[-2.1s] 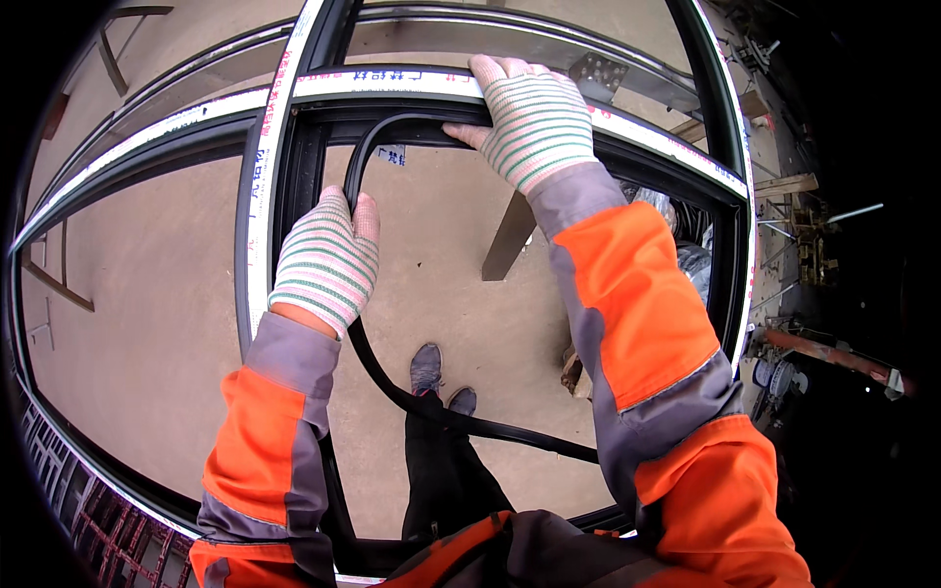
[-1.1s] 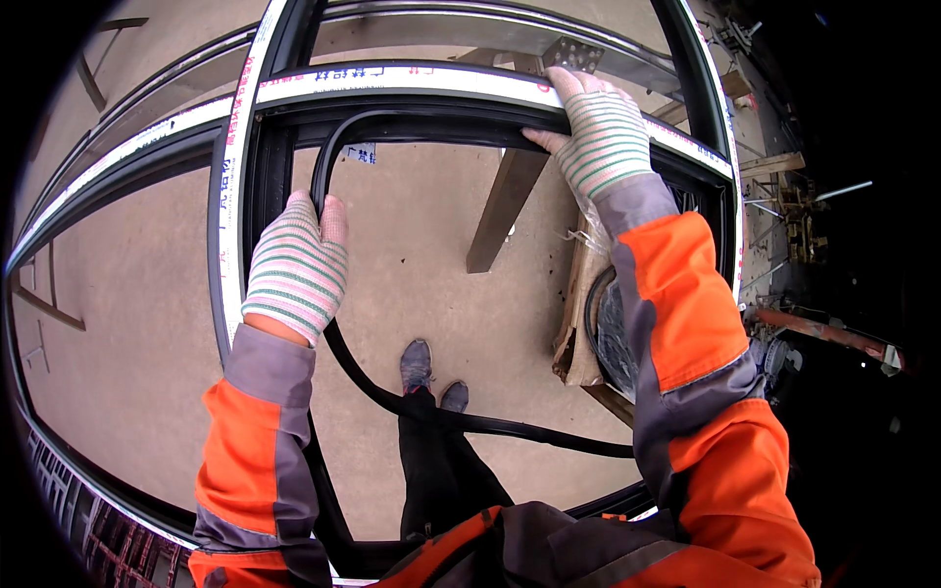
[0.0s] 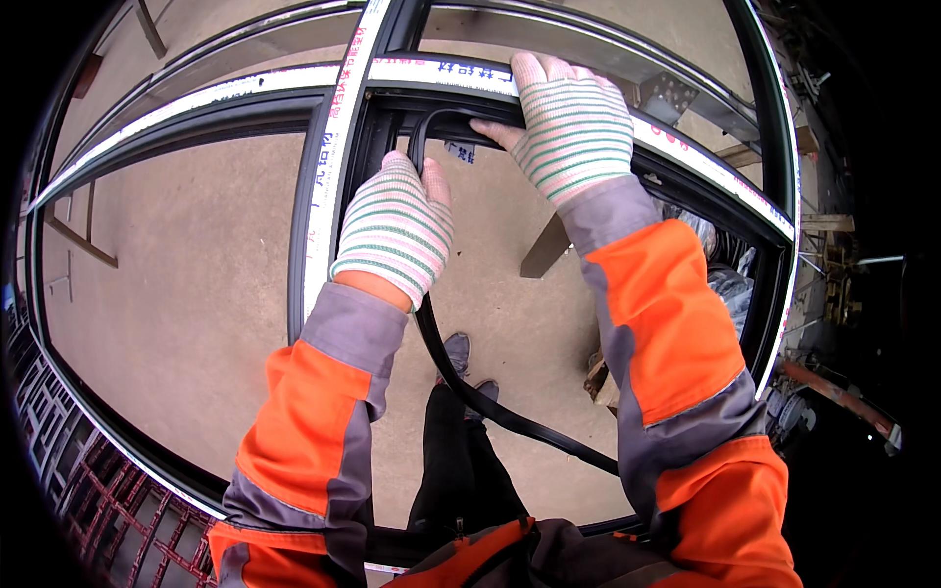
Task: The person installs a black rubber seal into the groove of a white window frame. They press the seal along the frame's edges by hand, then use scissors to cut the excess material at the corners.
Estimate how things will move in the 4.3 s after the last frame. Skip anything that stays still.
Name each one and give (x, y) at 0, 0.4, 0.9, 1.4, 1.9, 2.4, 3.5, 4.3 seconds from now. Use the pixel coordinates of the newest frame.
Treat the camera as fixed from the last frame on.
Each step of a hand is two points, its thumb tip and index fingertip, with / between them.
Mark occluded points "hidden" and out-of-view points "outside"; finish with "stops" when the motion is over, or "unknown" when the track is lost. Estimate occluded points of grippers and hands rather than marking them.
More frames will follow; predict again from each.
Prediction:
black rubber seal strip: (432, 338) (438, 337) (441, 335) (445, 331) (409, 284) (395, 275) (452, 337) (456, 332)
left hand: (430, 160)/(404, 185) (431, 151)/(407, 176) (430, 144)/(410, 174) (430, 137)/(407, 165) (427, 282)/(397, 265) (413, 282)/(401, 270) (428, 188)/(374, 160) (425, 170)/(381, 142)
right hand: (487, 126)/(525, 73) (464, 121)/(501, 67) (448, 120)/(477, 57) (443, 117)/(475, 62) (440, 119)/(477, 67) (435, 118)/(478, 66) (424, 127)/(479, 55) (425, 126)/(477, 59)

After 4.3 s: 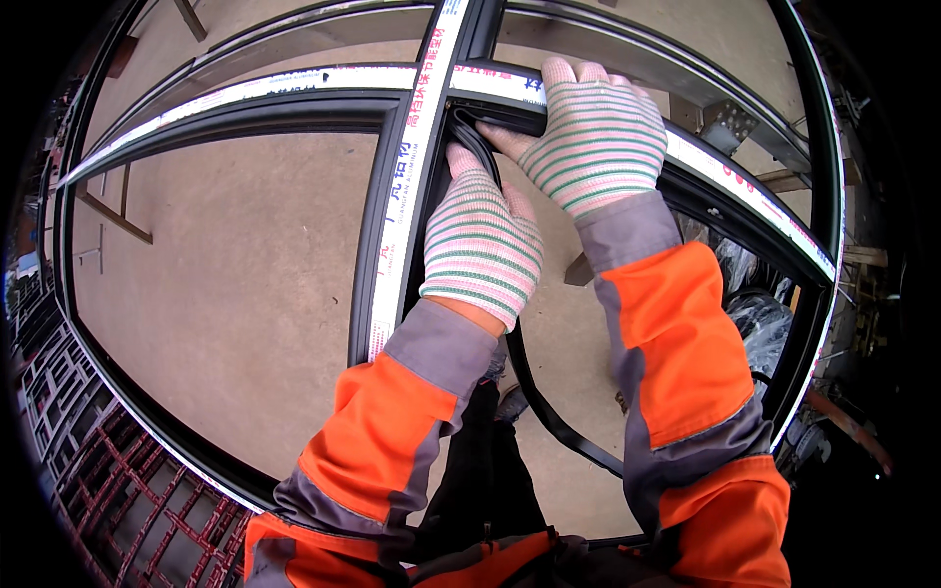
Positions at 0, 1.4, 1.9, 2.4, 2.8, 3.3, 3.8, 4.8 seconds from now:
black rubber seal strip: (516, 350) (518, 342) (515, 337) (505, 335) (505, 336) (504, 336) (485, 340) (444, 292)
left hand: (497, 183)/(452, 149) (494, 177)/(465, 156) (502, 176)/(476, 165) (491, 172)/(468, 167) (487, 170)/(465, 168) (481, 168)/(462, 167) (507, 189)/(479, 174) (453, 227)/(362, 150)
right hand: (498, 136)/(555, 72) (481, 129)/(527, 73) (489, 132)/(531, 76) (517, 135)/(562, 84) (543, 138)/(586, 91) (576, 168)/(620, 113) (494, 301)/(476, 313) (440, 309)/(448, 258)

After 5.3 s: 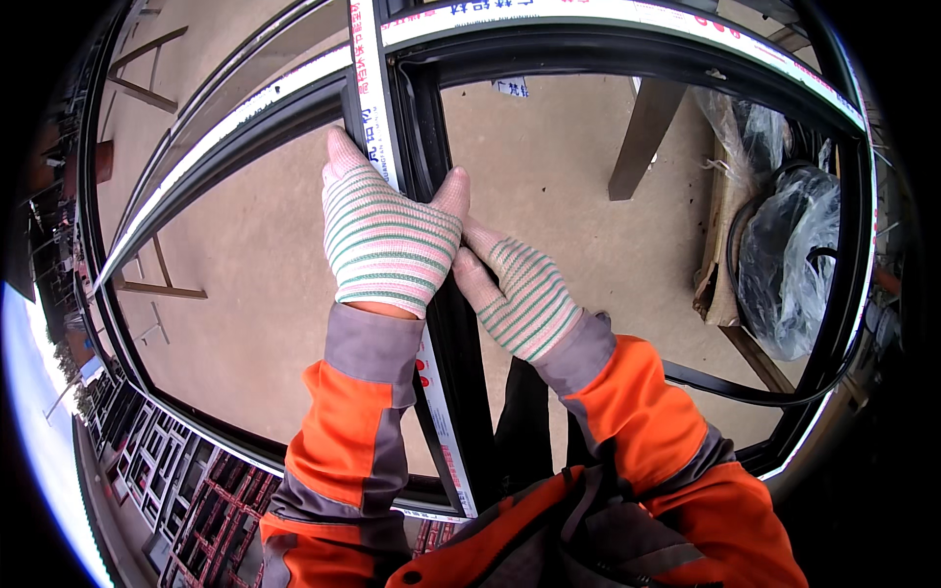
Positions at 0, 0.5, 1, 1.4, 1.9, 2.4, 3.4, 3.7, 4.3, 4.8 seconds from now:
black rubber seal strip: (460, 244) (453, 245) (506, 321) (501, 317) (504, 317) (509, 319) (522, 327) (516, 329) (535, 343) (543, 349)
left hand: (450, 176)/(340, 130) (428, 176)/(359, 158) (410, 178)/(345, 166) (420, 167)/(352, 147) (410, 172)/(359, 151) (419, 173)/(354, 147) (414, 148)/(345, 138) (402, 112)/(335, 124) (388, 99)/(317, 132) (391, 90)/(322, 130)
right hand: (458, 258)/(452, 216) (453, 258)/(444, 229) (461, 228)/(451, 172) (418, 142)/(319, 127) (402, 130)/(325, 128) (404, 120)/(334, 124) (721, 67)/(715, 0) (721, 73)/(732, 24) (712, 68)/(732, 32) (699, 58)/outside

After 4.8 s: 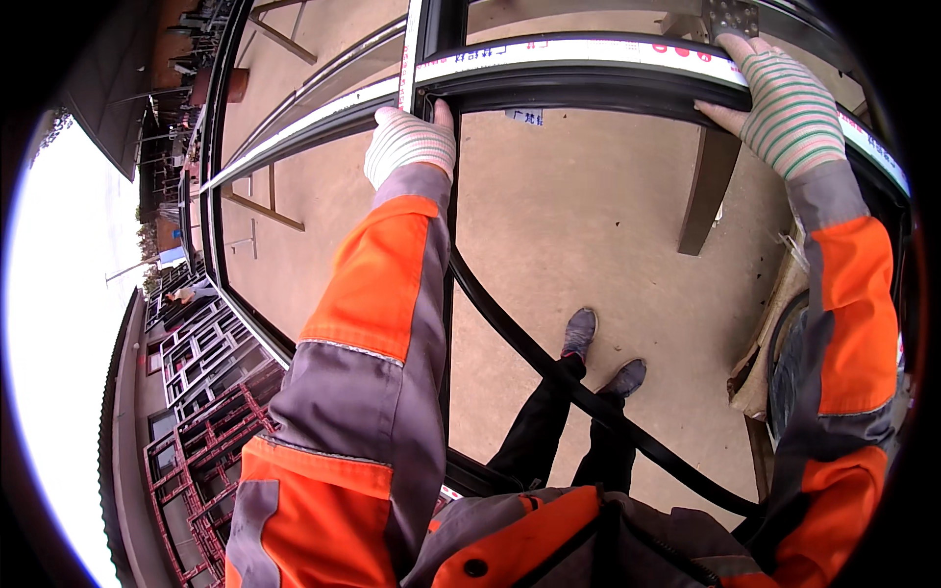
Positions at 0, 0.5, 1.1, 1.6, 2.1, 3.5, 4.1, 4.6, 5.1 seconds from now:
black rubber seal strip: (522, 343) (524, 336) (526, 337) (458, 353) (448, 349) (433, 310) (446, 281) (461, 279) (466, 393)
left hand: (446, 107)/(396, 127) (445, 122)/(396, 123) (459, 201)/(412, 186) (460, 196)/(413, 179) (458, 191)/(412, 176) (456, 289)/(412, 253) (454, 295)/(406, 252) (452, 299)/(403, 259) (449, 299)/(400, 260)
right hand: (726, 101)/(729, 33) (712, 109)/(732, 59) (593, 289)/(622, 228) (463, 383)/(478, 337) (454, 374)/(465, 328) (464, 268)/(401, 236) (449, 267)/(405, 247) (453, 237)/(409, 224) (453, 218)/(402, 205)

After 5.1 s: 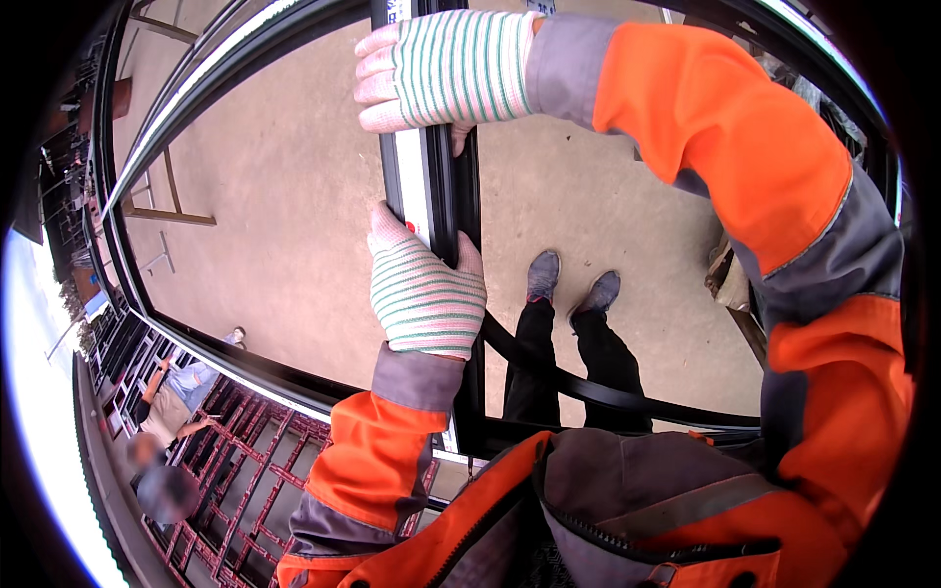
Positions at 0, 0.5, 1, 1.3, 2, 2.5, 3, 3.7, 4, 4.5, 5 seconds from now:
black rubber seal strip: (515, 350) (514, 349) (516, 349) (510, 351) (512, 347) (518, 346) (545, 365) (470, 378) (470, 366) (474, 366) (475, 374)
left hand: (455, 235)/(379, 197) (454, 237)/(382, 201) (451, 236)/(380, 198) (452, 235)/(380, 199) (452, 231)/(377, 190) (459, 220)/(390, 194) (464, 212)/(396, 188) (459, 192)/(396, 166) (462, 181)/(392, 144) (463, 169)/(384, 132) (424, 373)/(483, 336)
right hand: (445, 130)/(377, 119) (419, 80)/(392, 79) (446, 79)/(397, 51) (446, 90)/(394, 59) (450, 187)/(390, 175) (435, 176)/(391, 152) (555, 396)/(568, 352) (488, 405)/(490, 373) (483, 399)/(492, 374) stops

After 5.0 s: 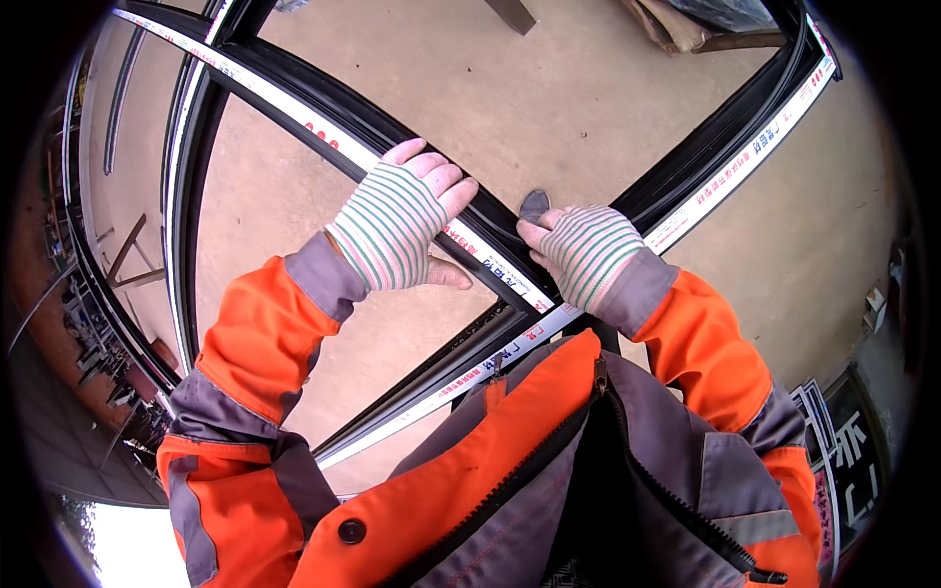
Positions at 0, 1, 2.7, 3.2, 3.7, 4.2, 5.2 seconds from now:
black rubber seal strip: (507, 228) (510, 227) (512, 223) (510, 229) (517, 226) (540, 244) (518, 230)
left hand: (460, 263)/(468, 181) (432, 230)/(445, 186) (343, 159)/(352, 116) (362, 173)/(370, 132) (444, 232)/(450, 208) (505, 256)/(508, 251) (455, 241)/(460, 209)
right hand: (544, 254)/(536, 231) (553, 273)/(528, 231) (554, 269)/(532, 232) (555, 271)/(528, 231) (552, 275)/(533, 239) (553, 270)/(546, 256) (551, 265)/(539, 239)

